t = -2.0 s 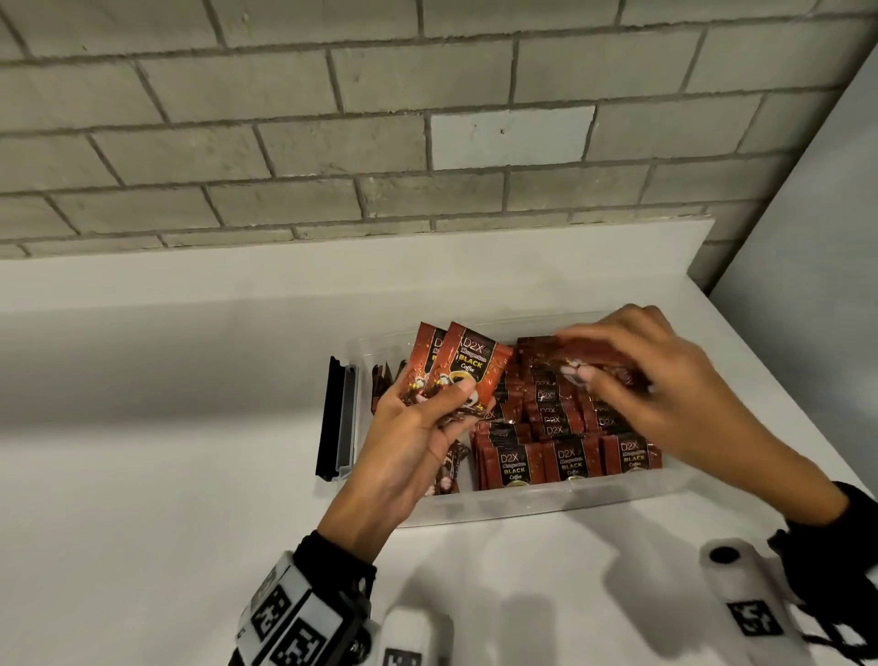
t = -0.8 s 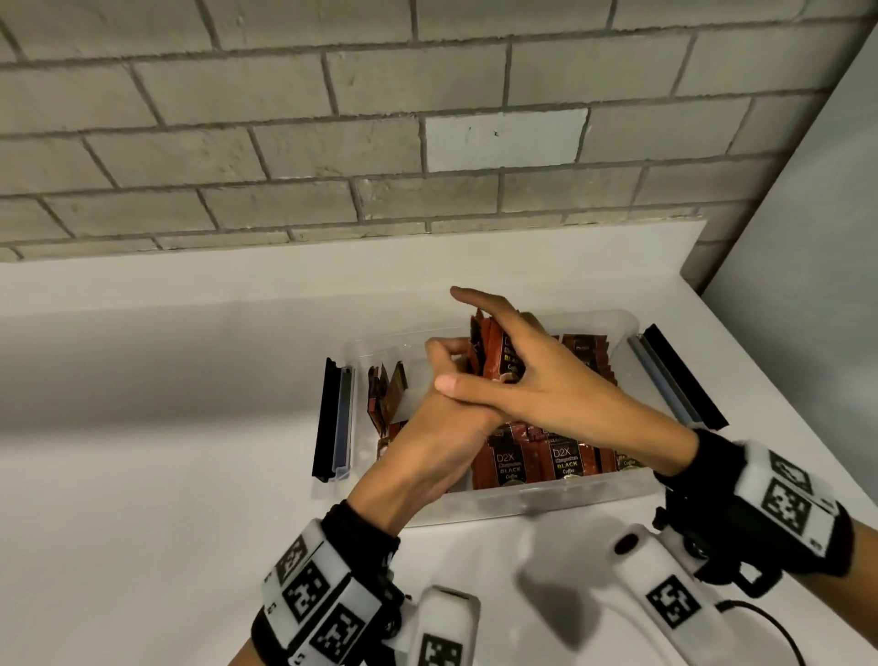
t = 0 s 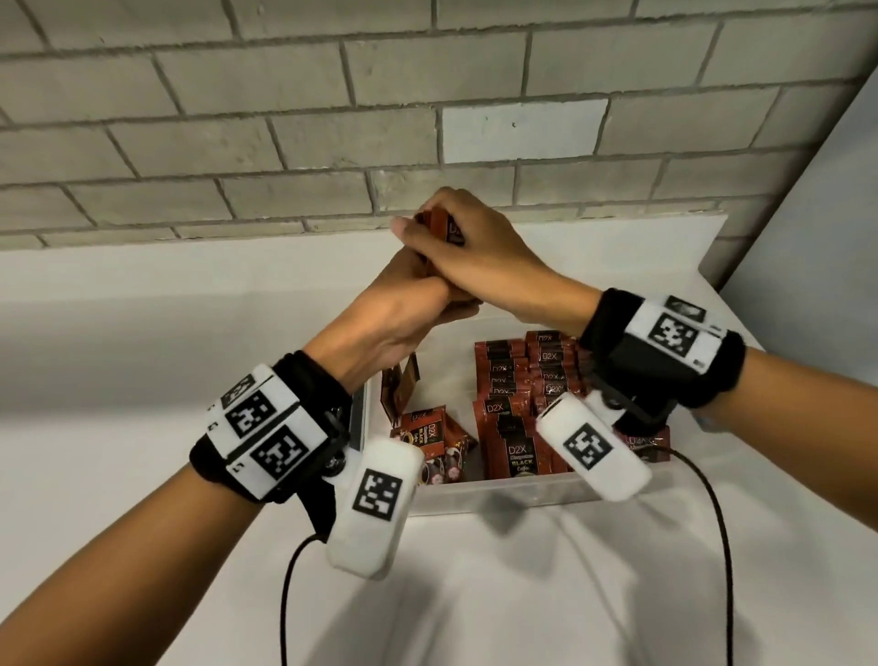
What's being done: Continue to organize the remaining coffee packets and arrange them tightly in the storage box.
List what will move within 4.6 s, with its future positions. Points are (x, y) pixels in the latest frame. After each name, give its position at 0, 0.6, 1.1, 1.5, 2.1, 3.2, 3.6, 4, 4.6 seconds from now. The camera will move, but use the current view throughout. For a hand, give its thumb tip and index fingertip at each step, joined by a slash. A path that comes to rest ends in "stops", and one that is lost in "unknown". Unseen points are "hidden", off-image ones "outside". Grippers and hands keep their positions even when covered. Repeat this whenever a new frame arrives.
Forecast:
stack of red coffee packets: (440, 229) (500, 324) (537, 328) (539, 321) (477, 313) (472, 312) (475, 315) (456, 329) (441, 316)
bunch of loose red coffee packets: (434, 445) (434, 445) (434, 445) (434, 445) (429, 459) (440, 464) (440, 464) (439, 466) (439, 457)
few red coffee packets with yellow label: (399, 386) (399, 386) (399, 386) (399, 386) (399, 386) (410, 422) (407, 451) (400, 455) (400, 455)
left hand: (467, 277)/(482, 248) (462, 395)/(441, 367) (376, 408)/(378, 385) (394, 439)/(450, 393) (434, 455)/(450, 431) (407, 419)/(431, 421) (411, 452)/(450, 417) (416, 475)/(449, 430) (462, 355)/(443, 306)
right hand: (398, 218)/(416, 226) (489, 338)/(482, 315) (528, 341)/(512, 317) (531, 334)/(515, 312) (463, 335)/(466, 305) (460, 335)/(459, 304) (466, 337)/(464, 305) (442, 352)/(447, 314) (426, 322)/(437, 290)

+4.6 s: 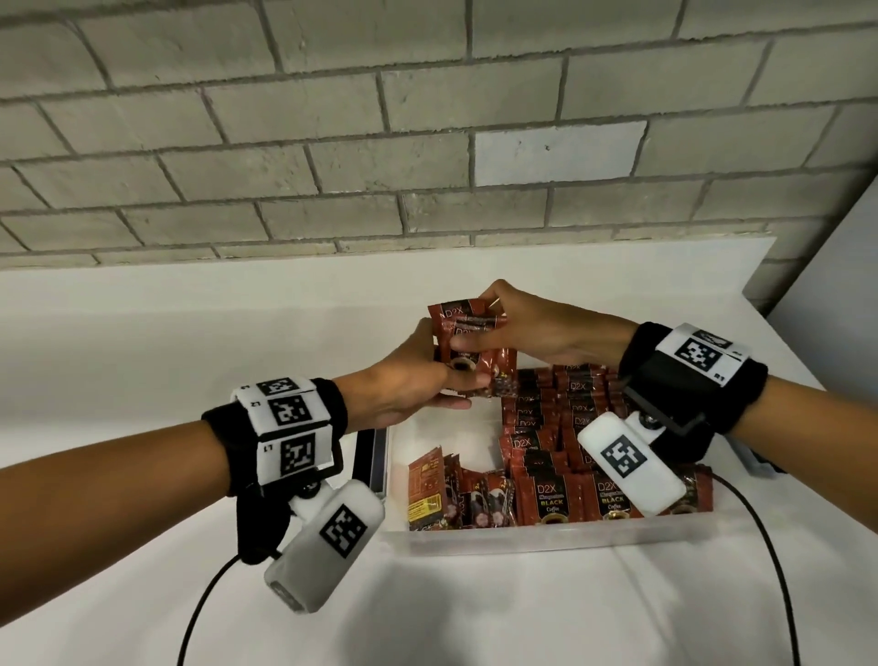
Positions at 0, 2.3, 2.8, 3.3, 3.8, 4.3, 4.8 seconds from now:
stack of red coffee packets: (471, 345) (466, 409) (467, 397) (469, 396) stops
right hand: (454, 350)/(467, 317) (488, 410)/(449, 363) (508, 384)/(493, 379) (509, 382)/(496, 380) (502, 373)/(491, 375) (561, 484)/(546, 473) (582, 533)/(560, 510)

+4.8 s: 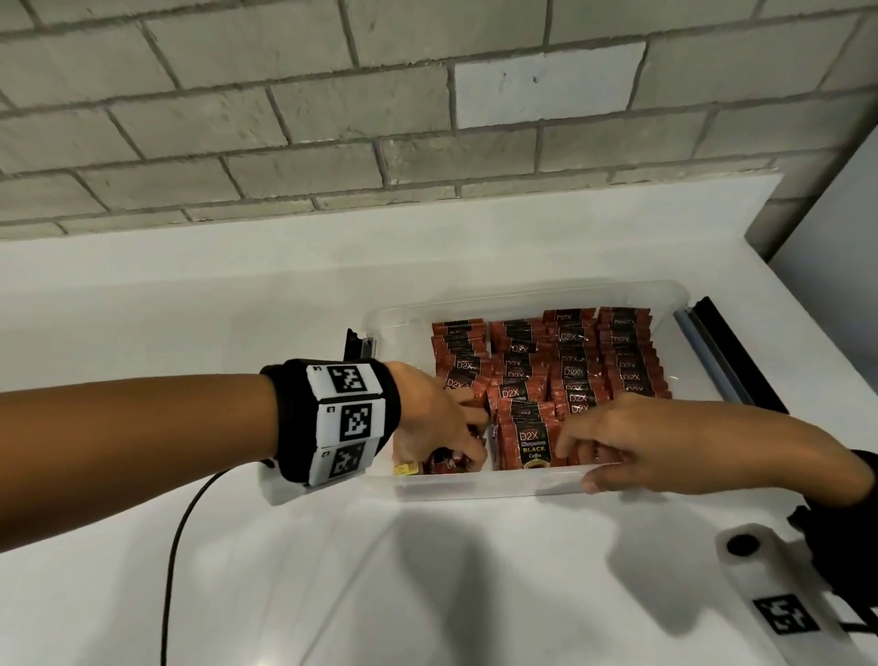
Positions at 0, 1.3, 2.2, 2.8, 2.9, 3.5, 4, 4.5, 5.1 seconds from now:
bunch of loose red coffee packets: (444, 456) (448, 447) (470, 282) (583, 261) (622, 273) (655, 289) (639, 296) (586, 303) (497, 344)
single red coffee packet: (429, 405) (429, 405) (429, 405) (429, 405) (442, 421) (460, 402) (458, 403) (451, 419) hidden
left hand: (403, 445)/(472, 464) (417, 432)/(469, 434) (483, 285)/(512, 286) (465, 392)/(477, 352) (446, 427)/(472, 393) (441, 474)/(482, 398) (445, 470)/(484, 401) (503, 414)/(500, 368) (498, 345)/(519, 297)
right hand: (570, 487)/(548, 465) (493, 360)/(491, 354) (458, 297)/(471, 263) (585, 289)/(562, 254) (638, 300)/(596, 264) (699, 331)/(625, 280) (674, 331)/(610, 291) (607, 332)/(555, 294) (496, 352)/(479, 282)

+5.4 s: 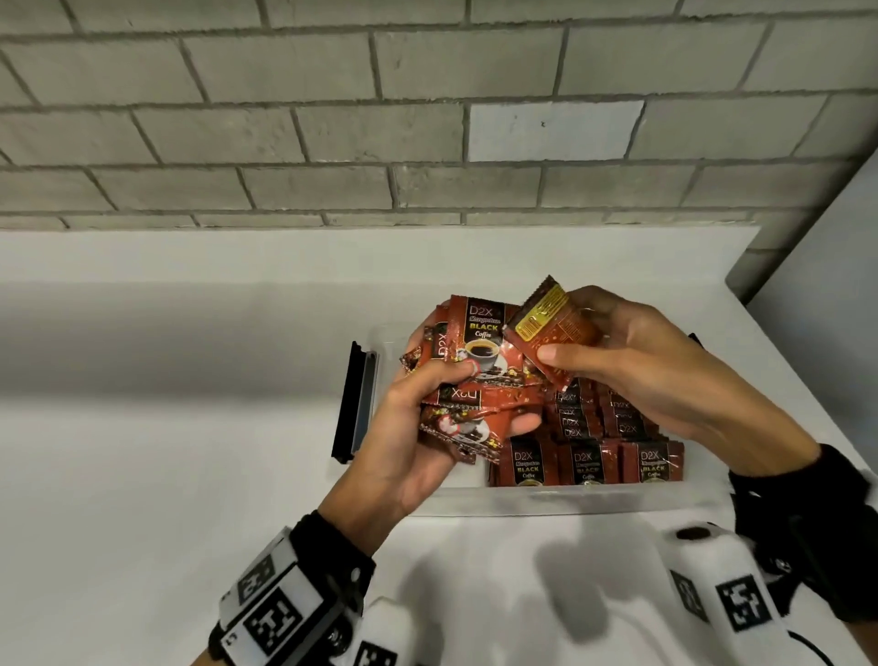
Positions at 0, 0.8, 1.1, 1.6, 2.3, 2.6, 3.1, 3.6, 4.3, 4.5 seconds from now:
bunch of loose red coffee packets: (477, 375) (476, 388) (477, 394) (477, 404) (480, 398) (494, 400) (495, 398) (504, 397) (487, 429) (488, 426)
left hand: (488, 371)/(488, 319) (507, 403)/(476, 329) (509, 411)/(477, 336) (483, 385)/(464, 349) (503, 411)/(472, 348) (508, 397)/(475, 348) (494, 399)/(466, 347) (498, 413)/(469, 348) (510, 401)/(490, 372) (510, 415)/(496, 370)
right hand: (537, 357)/(531, 311) (519, 366)/(558, 360) (523, 366)/(538, 317) (524, 375)/(508, 321) (535, 354)/(517, 267) (533, 378)/(533, 343) (544, 381)/(544, 351) (576, 368)/(548, 329) (536, 427)/(524, 396) (540, 442)/(498, 387)

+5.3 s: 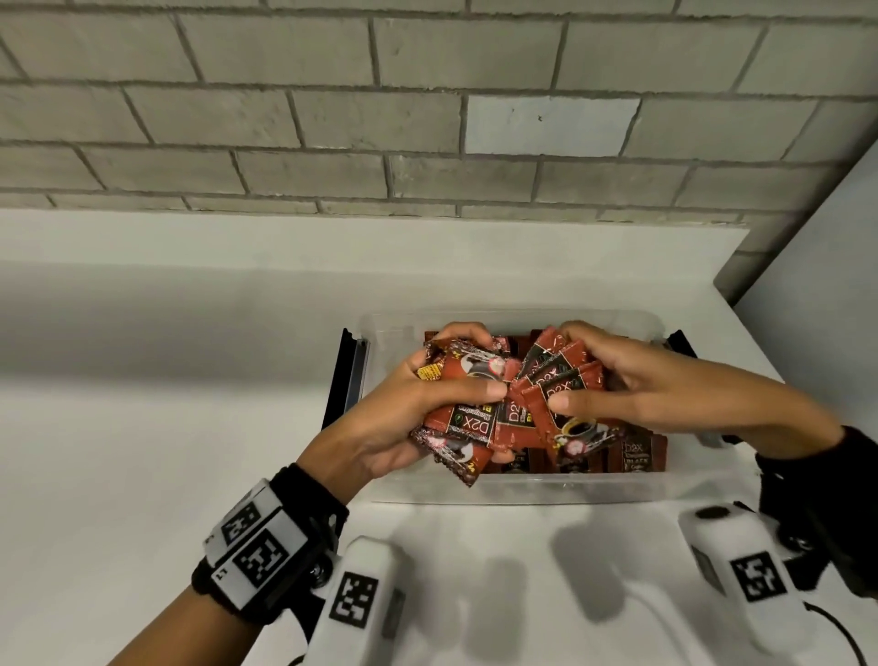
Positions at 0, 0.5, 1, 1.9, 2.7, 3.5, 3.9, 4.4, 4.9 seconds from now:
bunch of loose red coffee packets: (508, 404) (499, 396) (519, 375) (506, 383) (505, 374) (504, 397) (502, 389) (499, 392) (509, 386)
left hand: (503, 399)/(502, 353) (495, 386)/(458, 323) (494, 387)/(476, 337) (496, 381)/(449, 328) (477, 372)/(445, 332) (489, 374)/(449, 326) (459, 362)/(437, 327) (487, 361)/(449, 302) (493, 370)/(477, 337)
right hand: (544, 398)/(516, 352) (545, 407)/(524, 381) (591, 349)/(570, 332) (558, 376)/(540, 370) (566, 356)/(548, 350) (545, 407)/(526, 397) (542, 390)/(532, 387) (532, 398)/(511, 386) (538, 380)/(540, 357)

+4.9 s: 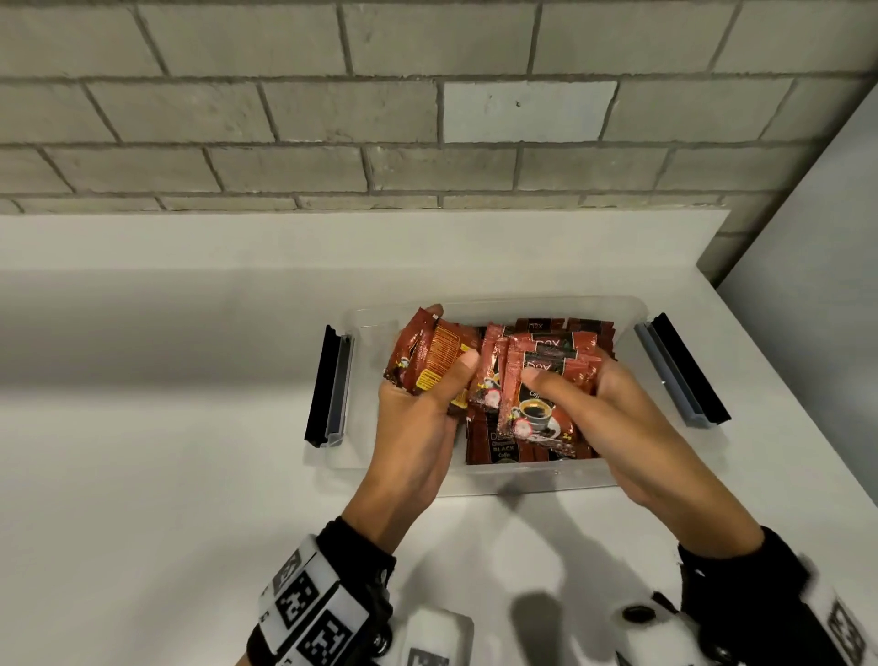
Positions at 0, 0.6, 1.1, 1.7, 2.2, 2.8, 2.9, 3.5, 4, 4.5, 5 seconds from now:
bunch of loose red coffee packets: (494, 376) (503, 373) (500, 382) (496, 380) (497, 382) (519, 383) (522, 367) (521, 369) (508, 387) (514, 376) (539, 383)
left hand: (477, 360)/(460, 329) (521, 379)/(491, 318) (481, 384)/(479, 316) (481, 399)/(492, 329) (449, 385)/(467, 318) (503, 416)/(477, 361) (492, 399)/(461, 349) (477, 341)/(479, 326) (490, 384)/(482, 334) (488, 382)/(467, 327) (484, 350)/(507, 368)
right hand: (522, 369)/(523, 346) (530, 333)/(529, 340) (516, 348)/(524, 336) (517, 355)/(518, 343) (522, 380)/(523, 348) (537, 340)/(533, 327) (550, 330)/(551, 314) (517, 367)/(550, 325) (512, 402)/(514, 356) (531, 373)/(526, 346) (550, 383)/(525, 350)

